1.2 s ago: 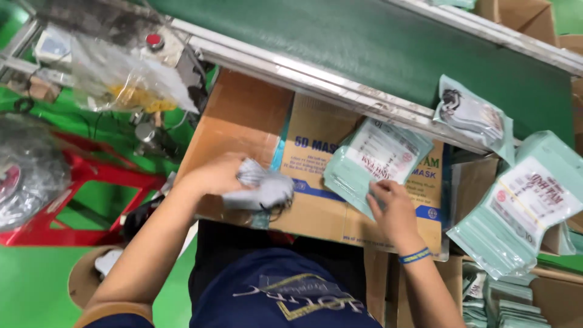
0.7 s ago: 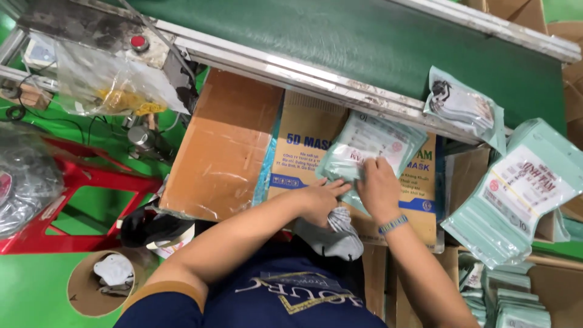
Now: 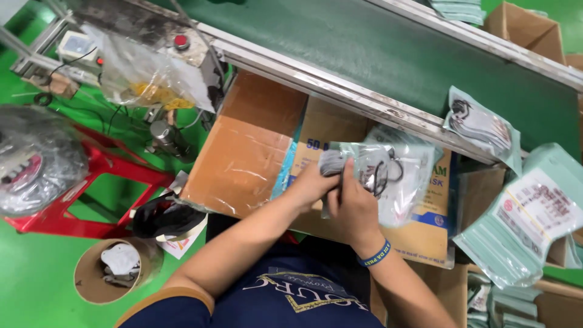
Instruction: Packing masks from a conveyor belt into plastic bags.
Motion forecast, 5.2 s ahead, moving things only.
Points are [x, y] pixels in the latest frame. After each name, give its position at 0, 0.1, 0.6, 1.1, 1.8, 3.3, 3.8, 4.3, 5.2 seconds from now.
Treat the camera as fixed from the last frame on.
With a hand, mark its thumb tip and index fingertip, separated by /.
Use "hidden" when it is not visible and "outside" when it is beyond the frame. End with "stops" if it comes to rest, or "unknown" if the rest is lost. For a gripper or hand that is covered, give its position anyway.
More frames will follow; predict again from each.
stack of grey masks with black ear loops: [360, 171] [360, 173] [334, 249] [333, 247] [330, 239] [524, 91] stops
mint green plastic mask bag: [383, 180] [376, 180] [334, 245] [333, 236] [335, 228] [524, 89] stops
stack of grey masks with black ear loops: hidden hidden hidden hidden outside outside outside outside [291, 173]
left hand: [342, 181]/[344, 175] [334, 185]/[340, 182] [324, 232]/[324, 226] [326, 224]/[323, 217] [313, 224]/[299, 220] [260, 194]/[258, 181] [283, 40]/outside [303, 4]/outside [283, 200]/[290, 159]
right hand: [340, 189]/[354, 159] [341, 194]/[352, 166] [335, 227]/[334, 219] [339, 221]/[344, 221] [367, 216]/[363, 204] [424, 185]/[439, 176] unknown

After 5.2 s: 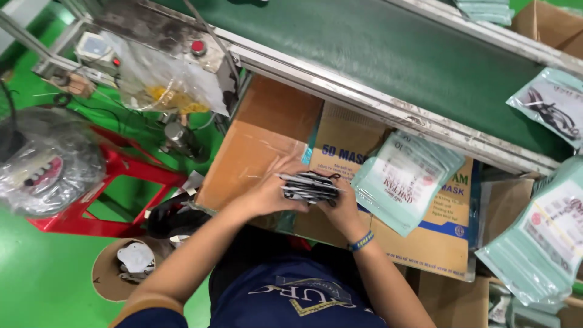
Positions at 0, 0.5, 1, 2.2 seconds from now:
stack of grey masks with black ear loops: [310, 188] [302, 196] [325, 203] [361, 259]
left hand: [300, 210]/[308, 171] [297, 209]/[299, 176] [304, 221]/[306, 184] [355, 251]/[363, 238]
right hand: [315, 202]/[322, 175] [309, 216]/[320, 172] [317, 221]/[317, 201] [391, 218]/[394, 216]

